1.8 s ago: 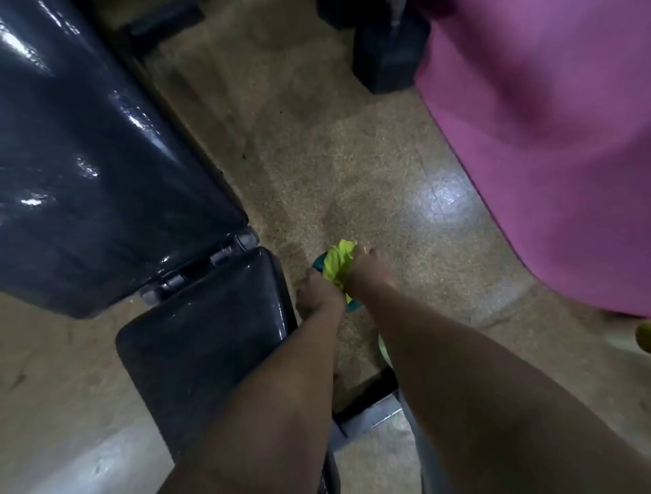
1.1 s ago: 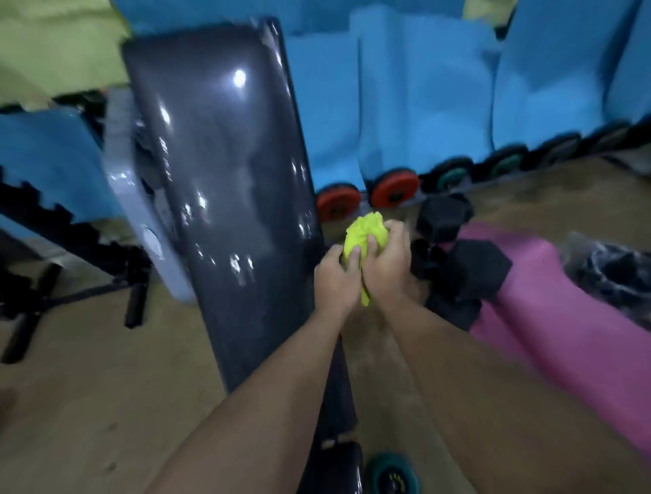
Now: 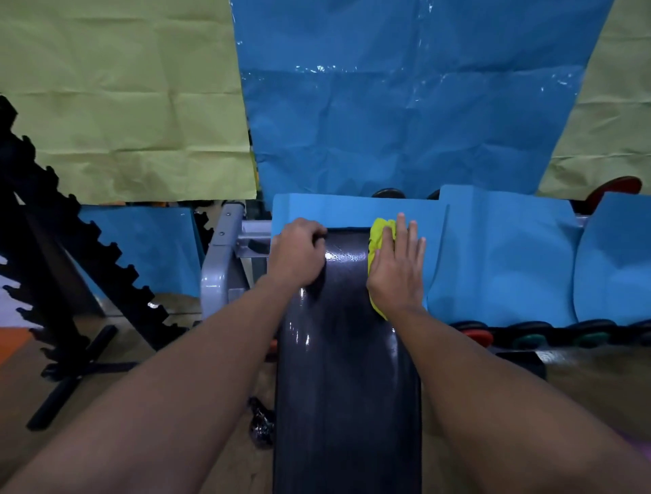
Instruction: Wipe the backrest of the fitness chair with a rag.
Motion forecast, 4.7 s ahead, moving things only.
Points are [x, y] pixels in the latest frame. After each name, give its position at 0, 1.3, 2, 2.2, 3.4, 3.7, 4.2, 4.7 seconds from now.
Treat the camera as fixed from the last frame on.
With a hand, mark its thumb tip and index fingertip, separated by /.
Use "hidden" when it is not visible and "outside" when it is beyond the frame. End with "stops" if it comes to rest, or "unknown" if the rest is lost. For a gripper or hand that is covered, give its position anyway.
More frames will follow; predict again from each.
yellow-green rag: [379, 253] [372, 258] [375, 255] [375, 263] [382, 268] [355, 269] [362, 268] [358, 265]
left hand: [317, 241]/[321, 235] [306, 229]/[295, 230] stops
right hand: [380, 254]/[388, 232] [377, 248]/[375, 229] [377, 247]/[381, 226] [381, 257]/[381, 236] [386, 268]/[385, 241] [358, 270]/[354, 244] [366, 264]/[366, 238] [361, 261]/[361, 234]

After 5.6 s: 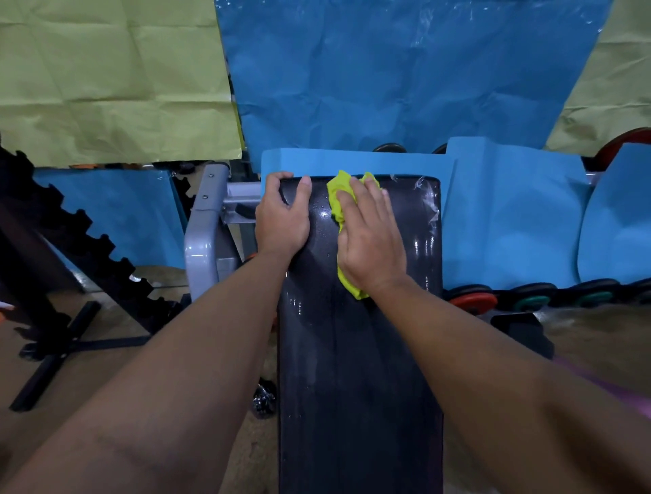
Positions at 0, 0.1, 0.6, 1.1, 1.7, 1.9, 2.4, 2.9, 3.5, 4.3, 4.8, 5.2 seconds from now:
yellow-green rag: [348, 226] [359, 228] [365, 221] [332, 223] [343, 229] [316, 230] [303, 236] [306, 238] [298, 236] [328, 242] [319, 249] [331, 247]
left hand: [302, 177]/[292, 180] [303, 177]/[293, 180] [303, 180]/[290, 174] [290, 177]/[293, 179] [291, 175]/[295, 179] [292, 175]/[296, 181] [288, 179]/[295, 183] [290, 179]/[296, 183] [291, 183]/[297, 183] [287, 179]/[294, 181] [287, 179]/[289, 184] [292, 193]/[284, 201]
right hand: [350, 227]/[345, 195] [364, 229]/[359, 197] [370, 214]/[370, 185] [335, 220]/[335, 189] [344, 228]/[341, 197] [319, 229]/[315, 197] [304, 243]/[298, 208] [309, 241]/[303, 208] [301, 240]/[297, 207] [329, 242]/[330, 213] [316, 246]/[319, 231] [327, 245]/[328, 210]

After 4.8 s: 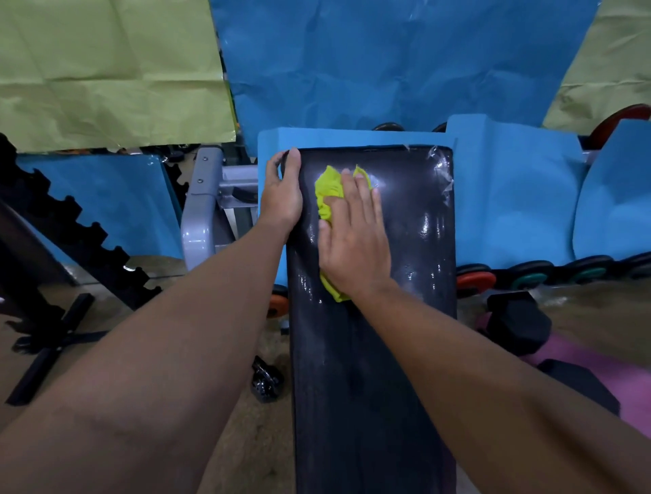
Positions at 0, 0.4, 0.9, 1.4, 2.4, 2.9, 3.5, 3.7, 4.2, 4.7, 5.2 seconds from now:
yellow-green rag: [332, 222] [344, 219] [363, 240] [392, 231] [417, 232] [409, 247] [432, 238] [420, 243] [407, 253] [413, 259] [412, 243]
left hand: [296, 150]/[295, 157] [301, 164]/[290, 175] [299, 166]/[300, 179] [297, 167]/[301, 183] [294, 163]/[298, 189] [296, 163]/[295, 188] [297, 163]/[301, 190] [299, 162]/[302, 187] [296, 164]/[299, 190] [306, 174]/[297, 186] [297, 180]/[304, 198]
right hand: [328, 219]/[330, 203] [339, 217]/[340, 181] [365, 237]/[360, 204] [393, 228]/[390, 193] [414, 230]/[416, 193] [410, 245]/[406, 209] [436, 230]/[442, 197] [421, 238]/[423, 201] [408, 251]/[406, 214] [415, 258]/[409, 221] [413, 237]/[416, 201]

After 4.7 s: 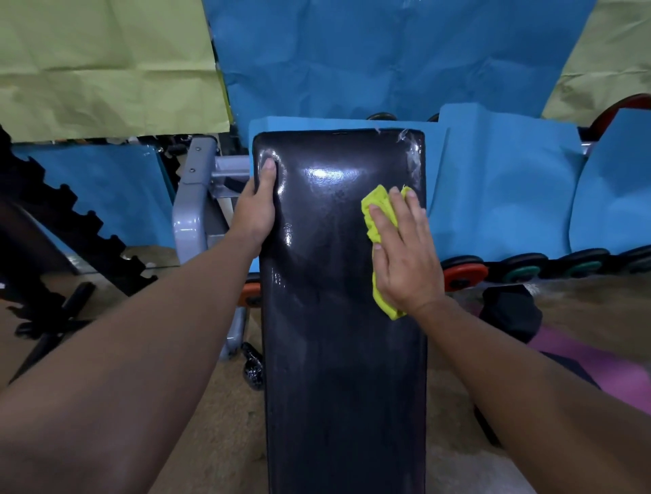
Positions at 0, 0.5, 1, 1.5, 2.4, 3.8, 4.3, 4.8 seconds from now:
yellow-green rag: [381, 242] [381, 227] [371, 227] [334, 238] [329, 247] [310, 245] [285, 257] [284, 254]
left hand: [274, 157]/[272, 171] [267, 163]/[279, 183] [266, 167]/[281, 188] [265, 168]/[278, 186] [265, 167]/[282, 188] [263, 168]/[286, 184] [262, 165]/[287, 190] [263, 173]/[285, 192]
right hand: [384, 242]/[378, 205] [381, 221]/[385, 185] [371, 224]/[372, 187] [335, 235]/[330, 199] [331, 244]/[325, 210] [313, 244]/[305, 209] [288, 258]/[279, 224] [289, 253]/[281, 218]

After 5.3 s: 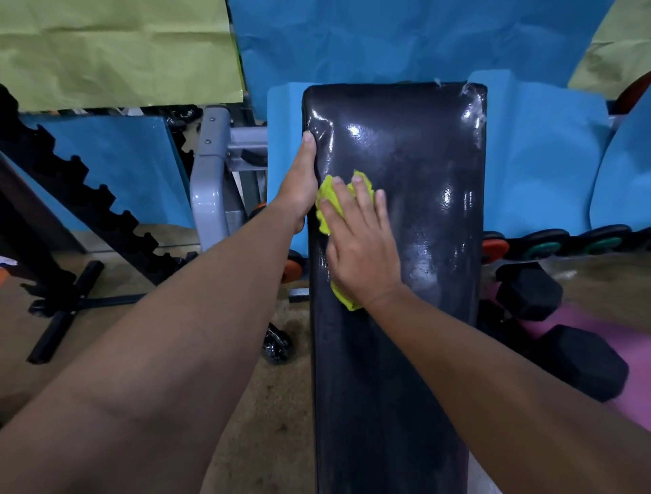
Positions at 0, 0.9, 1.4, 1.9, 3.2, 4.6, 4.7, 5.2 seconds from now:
yellow-green rag: [335, 232] [334, 238] [356, 248] [383, 229] [406, 217] [406, 225] [397, 247] [416, 246]
left hand: [311, 136]/[336, 161] [311, 131]/[330, 154] [310, 132]/[330, 156] [315, 143]/[323, 160] [309, 147]/[331, 179] [331, 161]/[332, 182] [329, 161]/[326, 179] [331, 160]/[336, 185]
right hand: [337, 234]/[327, 197] [335, 240]/[323, 205] [364, 245]/[352, 212] [386, 226]/[382, 191] [410, 219]/[414, 176] [409, 228]/[407, 187] [406, 248]/[396, 211] [425, 248]/[420, 209]

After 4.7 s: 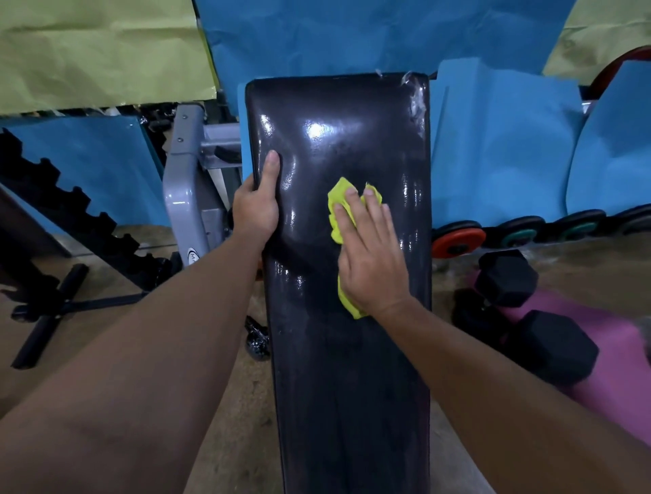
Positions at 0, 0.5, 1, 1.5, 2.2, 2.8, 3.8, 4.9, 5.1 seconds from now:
yellow-green rag: [346, 238] [365, 237] [382, 236] [407, 229] [386, 250] [402, 241] [365, 241] [367, 247] [340, 270]
left hand: [275, 155]/[277, 174] [277, 154]/[286, 179] [273, 156]/[281, 177] [270, 156]/[277, 178] [277, 171]/[279, 180] [272, 174]/[280, 189] [271, 177]/[283, 196] [270, 178]/[285, 205] [271, 179]/[285, 202]
right hand: [354, 239]/[344, 203] [373, 238]/[367, 200] [389, 237]/[380, 203] [407, 227]/[409, 190] [387, 252]/[382, 215] [401, 241]/[405, 203] [363, 243]/[363, 202] [370, 246]/[365, 206] [344, 269]/[333, 233]

